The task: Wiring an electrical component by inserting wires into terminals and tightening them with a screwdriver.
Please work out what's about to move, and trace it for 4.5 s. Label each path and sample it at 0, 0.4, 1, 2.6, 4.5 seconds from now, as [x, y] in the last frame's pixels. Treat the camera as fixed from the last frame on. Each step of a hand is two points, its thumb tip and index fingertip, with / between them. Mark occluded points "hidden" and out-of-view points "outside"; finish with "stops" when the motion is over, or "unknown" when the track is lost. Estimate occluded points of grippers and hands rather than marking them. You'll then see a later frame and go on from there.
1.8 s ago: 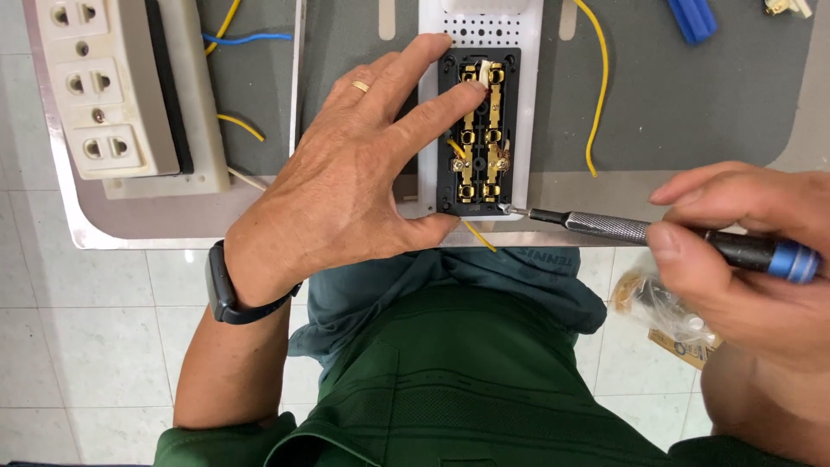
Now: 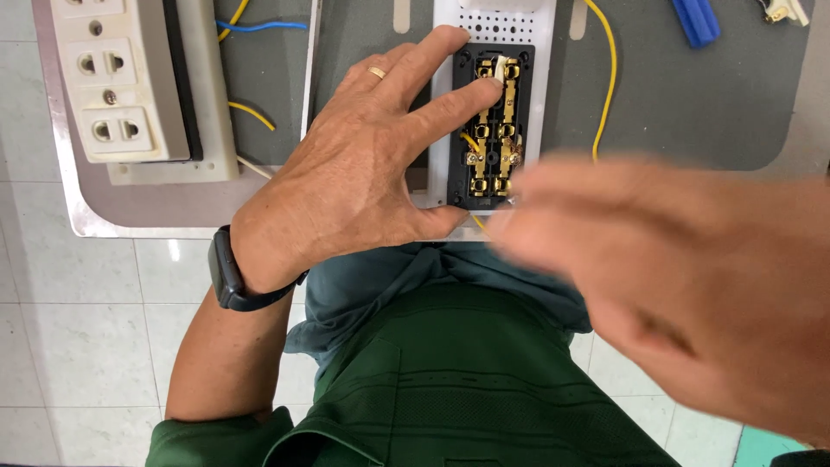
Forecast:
black precision screwdriver with blue cap: hidden [569, 230] [552, 221] outside [645, 182]
white switchboard with open black socket: [495, 84] [494, 80] [479, 60] [512, 66] [430, 71]
left hand: [471, 207]/[493, 84] [473, 210]/[491, 82] [463, 224]/[458, 54] [540, 209]/[514, 84] [416, 163]/[374, 108]

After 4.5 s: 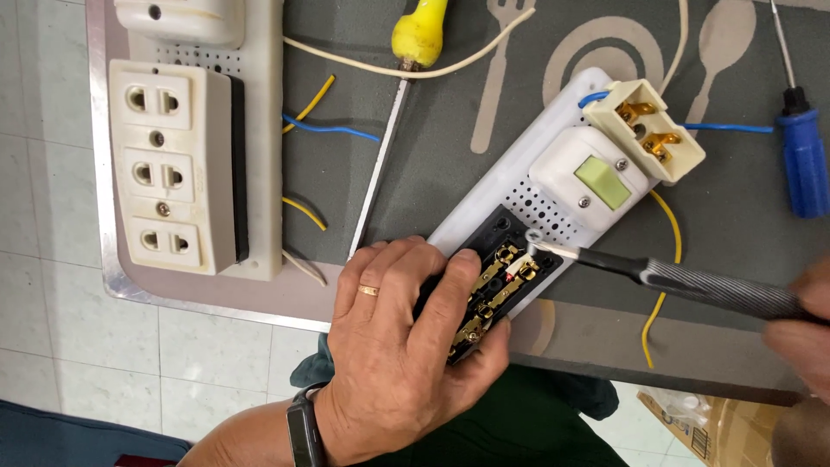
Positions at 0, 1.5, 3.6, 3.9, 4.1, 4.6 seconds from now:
black precision screwdriver with blue cap: [707, 285] [719, 286] hidden [640, 337] hidden hidden
white switchboard with open black socket: [538, 223] [553, 218] [549, 234] [548, 230] [523, 239] [525, 252]
left hand: [500, 310]/[470, 256] [512, 310]/[517, 222] [498, 325]/[505, 241] [508, 320]/[490, 239] [506, 318]/[486, 242] [508, 327]/[501, 238]
right hand: [784, 307]/[818, 344] [691, 300]/[715, 274] unknown

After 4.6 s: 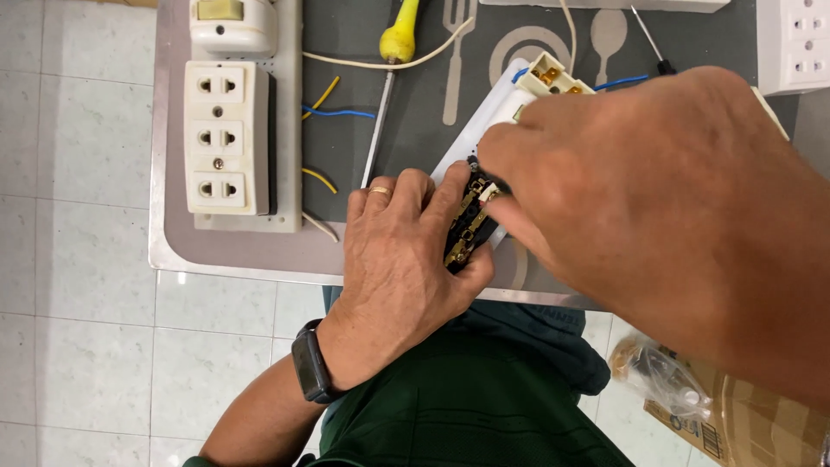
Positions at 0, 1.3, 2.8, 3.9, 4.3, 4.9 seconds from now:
white switchboard with open black socket: [482, 175] [511, 172] [533, 193] [534, 191] [539, 231] [539, 265]
left hand: [479, 243]/[463, 164] [516, 302]/[487, 234] [534, 310]/[542, 268] [525, 325]/[531, 182] [530, 324]/[528, 182] [534, 321]/[528, 184]
right hand: [514, 175]/[560, 201] [587, 165]/[631, 180] [650, 201]/[596, 171] [612, 188]/[612, 190] [592, 174]/[632, 194] [602, 186]/[618, 235]

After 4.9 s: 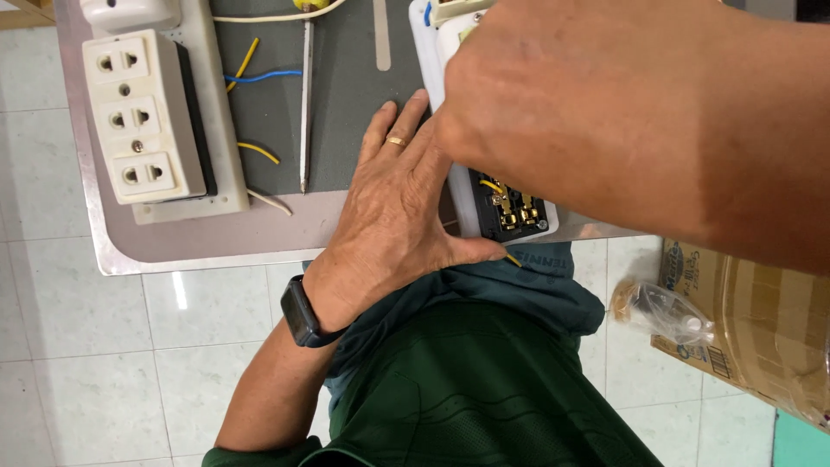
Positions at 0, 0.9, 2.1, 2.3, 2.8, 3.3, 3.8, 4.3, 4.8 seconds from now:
black precision screwdriver with blue cap: hidden hidden [606, 233] [612, 235] [591, 233] [570, 232] stops
white switchboard with open black socket: [499, 195] [505, 198] [492, 111] [496, 104] [492, 93] [494, 80] [495, 74] stops
left hand: [507, 256]/[468, 104] [505, 257]/[466, 110] [557, 234]/[577, 207] [522, 250]/[538, 217] [506, 234]/[524, 215] [460, 258]/[531, 207] [477, 251]/[531, 198] [477, 256]/[531, 202] [471, 244]/[532, 220]
right hand: [546, 93]/[568, 139] [525, 86]/[554, 129] [623, 256]/[659, 217] [631, 257]/[687, 235] [696, 243]/[698, 262] [712, 238]/[690, 282] [685, 218]/[681, 264] [658, 227]/[674, 288] [635, 209]/[696, 277]

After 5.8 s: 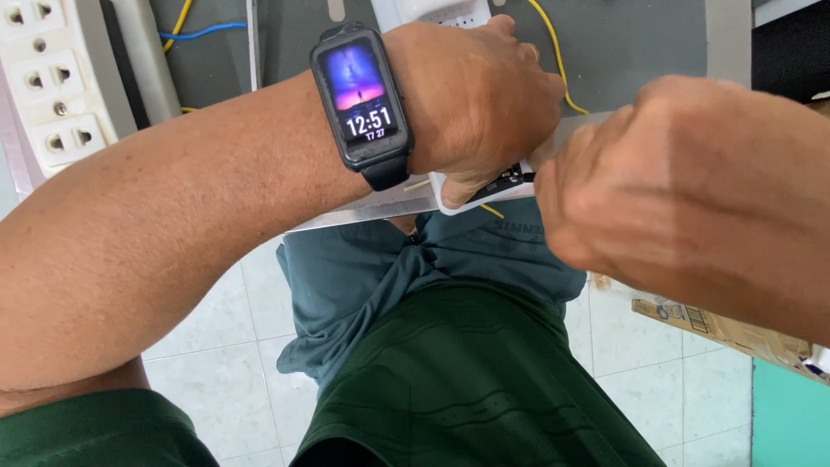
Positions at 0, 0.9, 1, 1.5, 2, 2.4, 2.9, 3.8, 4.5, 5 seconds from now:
black precision screwdriver with blue cap: [528, 178] [537, 174] [533, 148] outside [476, 16] hidden hidden [654, 111] outside outside
white switchboard with open black socket: [444, 16] [447, 12] [448, 32] [453, 56] [450, 48] [449, 56] [451, 49] [476, 40] [477, 49] [477, 49]
left hand: [438, 206]/[476, 163] [443, 206]/[507, 143] [462, 191]/[518, 145] [471, 209]/[478, 136] [472, 197]/[470, 130] [474, 195]/[472, 130] [462, 194]/[468, 131] [540, 145]/[504, 33] outside outside
right hand: [640, 150]/[654, 213] [686, 167]/[671, 237] [641, 178]/[701, 208] outside [508, 10]/outside [530, 17]/[545, 14] [519, 1]/[568, 26] [711, 32]/outside [824, 15]/outside outside

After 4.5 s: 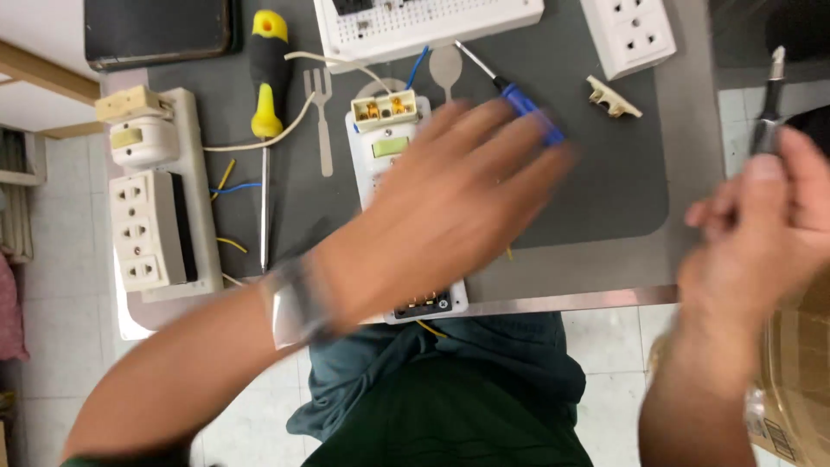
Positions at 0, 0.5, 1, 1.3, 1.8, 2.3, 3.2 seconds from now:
black precision screwdriver with blue cap: [765, 140] [710, 131] [680, 138] [676, 138] [672, 140] stops
small cream fuse cover: [612, 99] [518, 95] [399, 90] [396, 97] stops
left hand: [537, 181]/[555, 156] [600, 115]/[597, 136] [390, 103]/[402, 82] [386, 113]/[395, 93] [385, 124]/[393, 98] [377, 123]/[390, 101] [377, 120]/[393, 83]
right hand: [753, 169]/[774, 134] [711, 154]/[721, 120] [687, 164]/[694, 127] [682, 161]/[688, 129] stops

